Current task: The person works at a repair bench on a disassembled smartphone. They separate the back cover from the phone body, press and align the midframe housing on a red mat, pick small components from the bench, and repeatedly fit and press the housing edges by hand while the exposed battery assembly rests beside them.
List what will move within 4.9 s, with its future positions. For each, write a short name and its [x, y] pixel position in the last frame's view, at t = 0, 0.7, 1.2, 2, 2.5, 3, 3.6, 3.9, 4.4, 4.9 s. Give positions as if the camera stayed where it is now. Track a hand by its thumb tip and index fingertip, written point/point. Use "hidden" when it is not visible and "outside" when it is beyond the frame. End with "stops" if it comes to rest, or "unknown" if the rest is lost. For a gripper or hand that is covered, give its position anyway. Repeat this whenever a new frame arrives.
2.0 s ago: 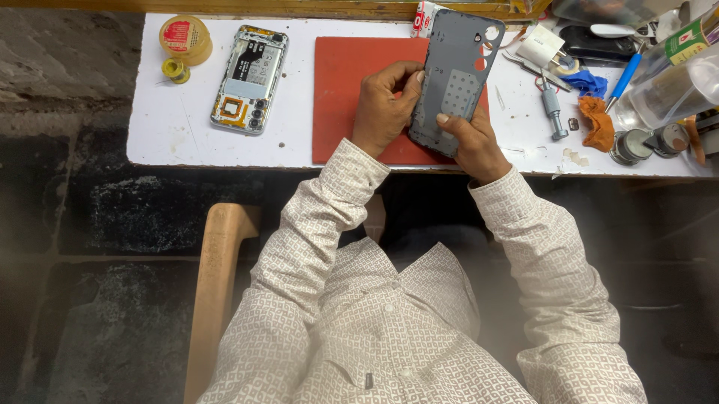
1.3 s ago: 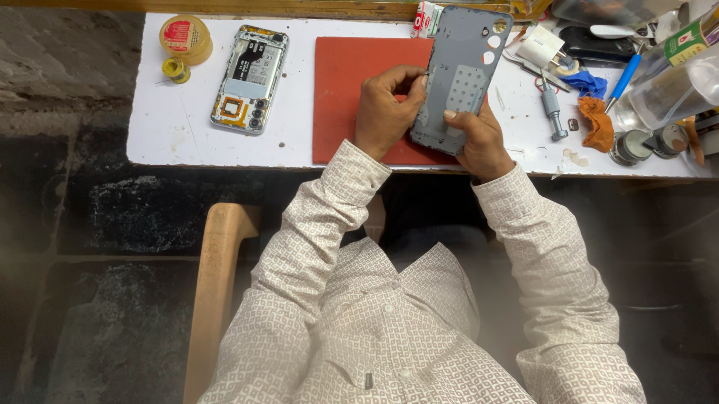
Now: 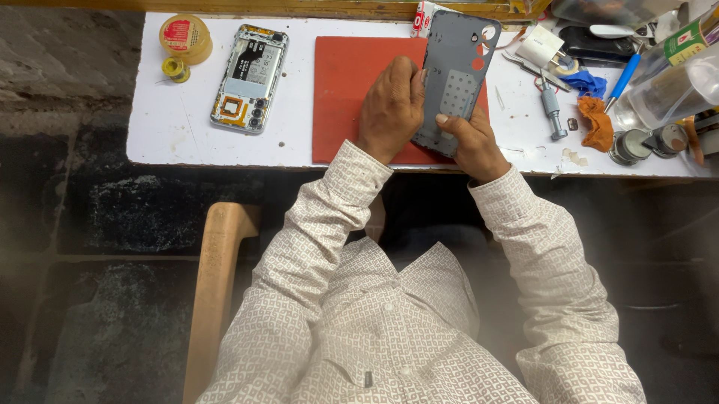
grey phone back cover: [456, 83] [455, 80] [439, 88] [436, 92] stops
left hand: [423, 71]/[411, 81] [420, 75]/[423, 78] [410, 59]/[412, 73] [405, 51]/[404, 61] [401, 56]/[409, 54] [405, 53]/[406, 68] [404, 61]/[406, 66] [402, 57]/[406, 66] [403, 56]/[411, 63] [400, 51]/[409, 61]
right hand: [446, 119]/[429, 104] [450, 113]/[437, 90] [438, 123]/[426, 107] [432, 126]/[413, 112] [432, 126]/[412, 110] [433, 126]/[415, 108] [435, 125]/[421, 107] [435, 125]/[424, 109] [435, 126]/[424, 109] [433, 125]/[422, 104]

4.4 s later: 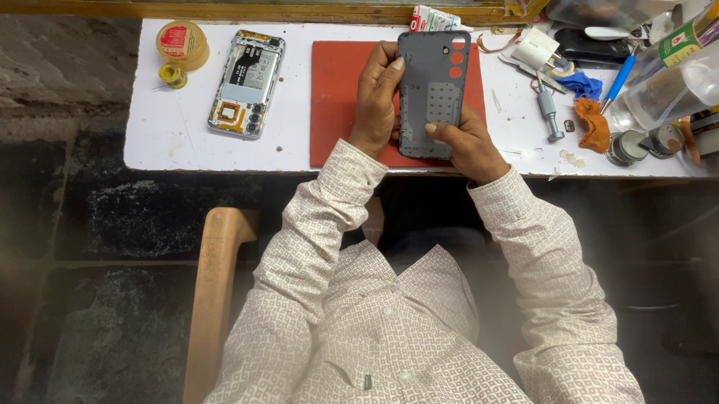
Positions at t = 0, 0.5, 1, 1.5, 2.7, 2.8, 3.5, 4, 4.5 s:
grey phone back cover: [434, 94] [430, 94] [430, 94] [430, 94] [428, 94] [429, 94] [474, 64] [475, 61] [479, 59]
left hand: [400, 59]/[408, 66] [396, 54]/[405, 65] [397, 55]/[400, 67] [395, 61]/[401, 67] [396, 64]/[399, 66] [395, 71]/[402, 65] [418, 102]/[416, 105] [417, 104]/[414, 105] [437, 105]/[435, 77]
right hand: [432, 129]/[421, 112] [431, 128]/[419, 107] [431, 128]/[420, 109] [432, 128]/[421, 107] [431, 127]/[419, 108] [432, 128]/[420, 106] [468, 87]/[466, 65] [460, 94]/[462, 71] [465, 105]/[454, 68]

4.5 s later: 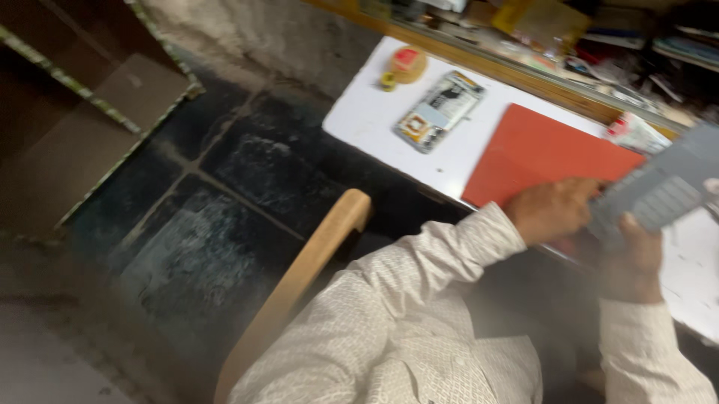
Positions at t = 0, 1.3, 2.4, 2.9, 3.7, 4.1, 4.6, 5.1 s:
grey phone back cover: [663, 185] [625, 212] [677, 201] [670, 200] [621, 196] [679, 196] [673, 195] [667, 194]
left hand: [588, 206]/[600, 181] [607, 199]/[598, 195] [568, 206]/[560, 214] [562, 209]/[550, 208] [561, 207]/[548, 205] [562, 197]/[562, 207] [539, 175]/[532, 188] [565, 198]/[557, 204]
right hand: [625, 220]/[629, 181] [632, 218]/[619, 202] [619, 215]/[588, 195] [613, 212]/[590, 194] [585, 213]/[586, 198] [622, 208]/[595, 203] [637, 206]/[615, 194] [622, 206]/[600, 199]

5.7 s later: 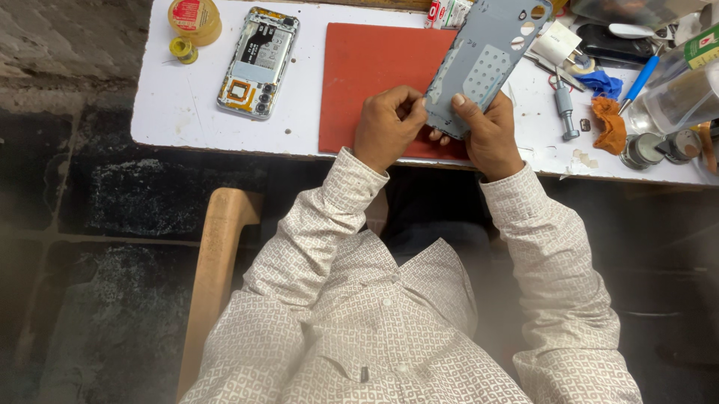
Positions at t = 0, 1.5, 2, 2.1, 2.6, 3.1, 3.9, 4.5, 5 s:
grey phone back cover: [485, 63] [492, 61] [485, 63] [485, 63] [477, 66] [458, 66] [440, 63] [451, 57] [435, 60]
left hand: [426, 101]/[423, 107] [422, 98]/[420, 99] [418, 102]/[425, 104] [418, 101]/[423, 103] [415, 105]/[411, 107] [393, 107]/[385, 110] [395, 109]/[389, 113] [379, 105]/[368, 108] [396, 101]/[387, 112]
right hand: [459, 96]/[450, 95] [465, 95]/[458, 90] [461, 97]/[453, 92] [461, 97]/[454, 93] [448, 102]/[439, 102] [435, 105]/[428, 99] [429, 108]/[430, 89] [436, 100]/[435, 83] [425, 106]/[422, 92]

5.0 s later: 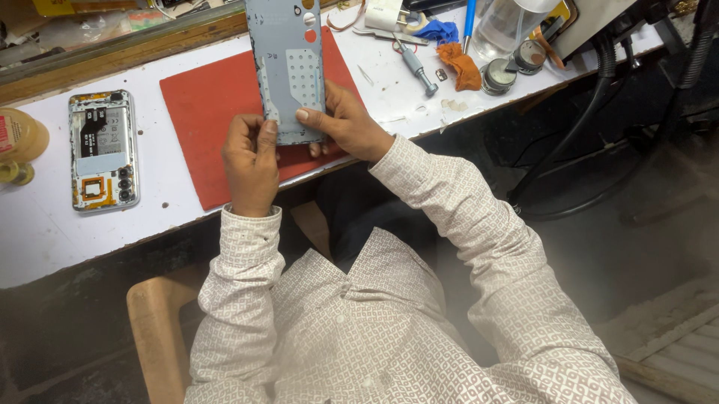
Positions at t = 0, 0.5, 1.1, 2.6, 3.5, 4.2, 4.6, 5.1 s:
grey phone back cover: [288, 67] [277, 80] [296, 73] [264, 90] [262, 88] [268, 90] stops
clear plastic bottle: [513, 19] [513, 19] [513, 19] [490, 12] [487, 2] stops
orange cloth: [460, 66] [460, 66] [460, 66] [460, 66] [415, 52] [409, 47] [407, 44] [409, 58]
left hand: [271, 120]/[270, 134] [260, 116]/[266, 129] [269, 108]/[275, 116] [243, 110]/[251, 115] [240, 111]/[249, 112] [243, 110]/[254, 111] stops
right hand: [300, 114]/[294, 100] [297, 121]/[289, 103] [310, 114]/[303, 99] [483, 10]/outside [444, 50]/[445, 36] [436, 42]/[432, 32] [434, 34]/[427, 24] [459, 58]/[445, 55]

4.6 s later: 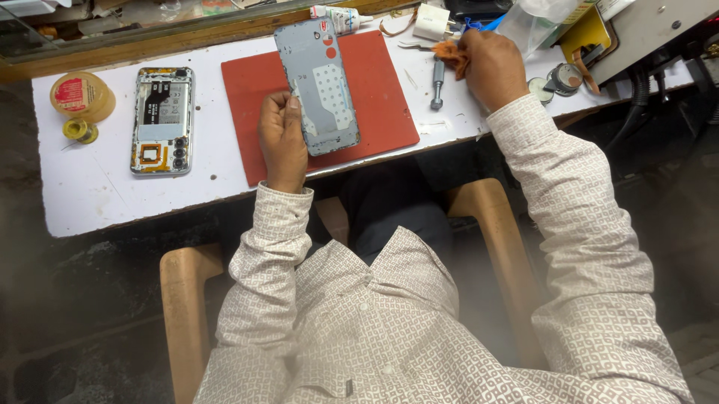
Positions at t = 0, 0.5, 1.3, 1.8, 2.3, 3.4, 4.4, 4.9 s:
grey phone back cover: [317, 86] [317, 87] [319, 118] [318, 118] [322, 113] [324, 112] [323, 113] [324, 105]
small thin metal blade: hidden [472, 68] [497, 115] [505, 129] [479, 94] [310, 78] [311, 85] [303, 113]
left hand: [293, 99]/[301, 103] [293, 100]/[300, 104] [288, 104]/[280, 99] [319, 186]/[288, 144] [322, 168]/[304, 145] [328, 170]/[313, 141] stops
right hand: [472, 52]/[467, 42] [494, 77]/[482, 73] [503, 142]/[502, 120] [508, 132]/[510, 119] [480, 102]/[484, 90] [315, 77]/[313, 73] [314, 84]/[314, 80] [313, 116]/[307, 111]

